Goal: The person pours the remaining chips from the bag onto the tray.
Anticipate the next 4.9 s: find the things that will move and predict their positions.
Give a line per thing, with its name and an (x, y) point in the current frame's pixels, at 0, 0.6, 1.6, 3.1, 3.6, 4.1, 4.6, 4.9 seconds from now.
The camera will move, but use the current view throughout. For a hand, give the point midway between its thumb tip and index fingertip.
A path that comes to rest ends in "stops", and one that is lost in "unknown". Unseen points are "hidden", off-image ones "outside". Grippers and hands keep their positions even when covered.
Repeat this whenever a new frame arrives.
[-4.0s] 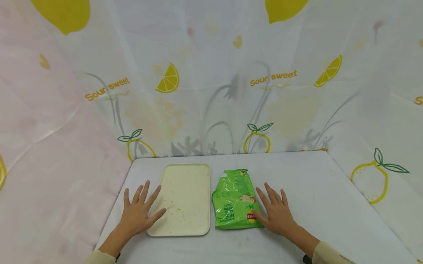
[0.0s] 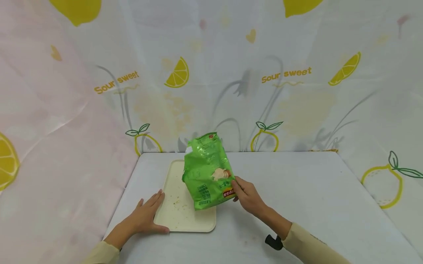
green chip bag: (209, 172) (209, 175) (205, 171) (204, 180) (205, 182) (204, 189) (204, 179) (203, 187)
right hand: (224, 184) (223, 184) (218, 184) (215, 185) (216, 186) (213, 191) (216, 185) (212, 190)

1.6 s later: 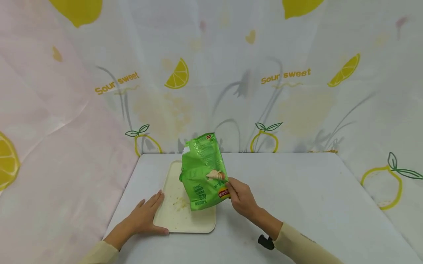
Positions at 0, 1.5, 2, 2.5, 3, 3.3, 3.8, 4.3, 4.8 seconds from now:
green chip bag: (204, 172) (204, 180) (205, 182) (204, 189) (204, 180) (203, 187) (201, 183) (200, 180) (200, 184)

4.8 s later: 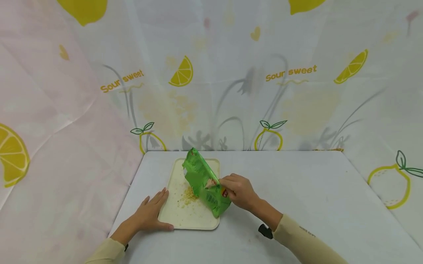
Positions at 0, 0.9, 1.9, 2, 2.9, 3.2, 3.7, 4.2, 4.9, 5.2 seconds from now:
green chip bag: (204, 182) (204, 181) (206, 177) (204, 173) (204, 183) stops

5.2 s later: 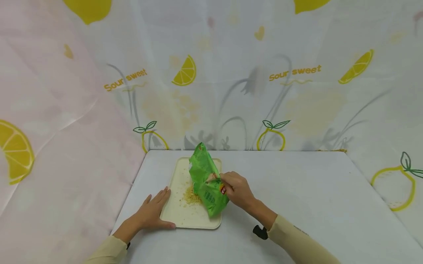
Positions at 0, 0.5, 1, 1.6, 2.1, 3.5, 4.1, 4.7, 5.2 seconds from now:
green chip bag: (207, 180) (206, 180) (206, 182) (206, 182) (207, 181) (208, 179) (209, 178) (208, 178) (208, 170)

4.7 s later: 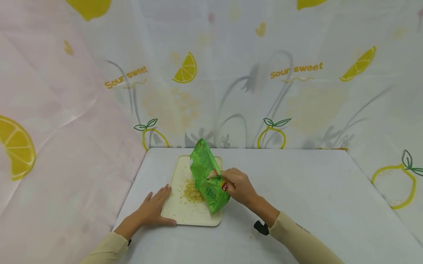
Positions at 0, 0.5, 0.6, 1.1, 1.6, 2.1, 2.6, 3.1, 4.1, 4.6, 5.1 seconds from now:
right hand: (218, 175) (222, 173) (222, 175) (225, 173) (228, 174) (225, 176) (225, 172) (225, 170) (221, 174) stops

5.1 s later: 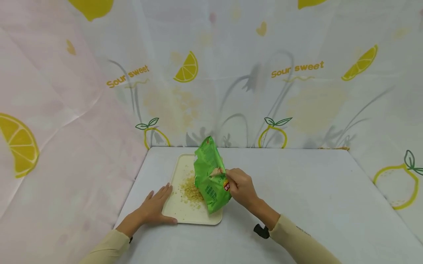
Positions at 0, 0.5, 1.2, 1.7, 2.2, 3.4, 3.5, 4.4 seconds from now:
green chip bag: (211, 175) (211, 165) (213, 170) (210, 174) (208, 180) (249, 181) (250, 180) (248, 185)
left hand: (169, 204) (170, 204) (169, 204) (170, 204) (171, 204) (171, 206) (171, 207) (213, 195)
right hand: (221, 174) (225, 170) (225, 173) (224, 180) (228, 188) (268, 194) (269, 194) (261, 200)

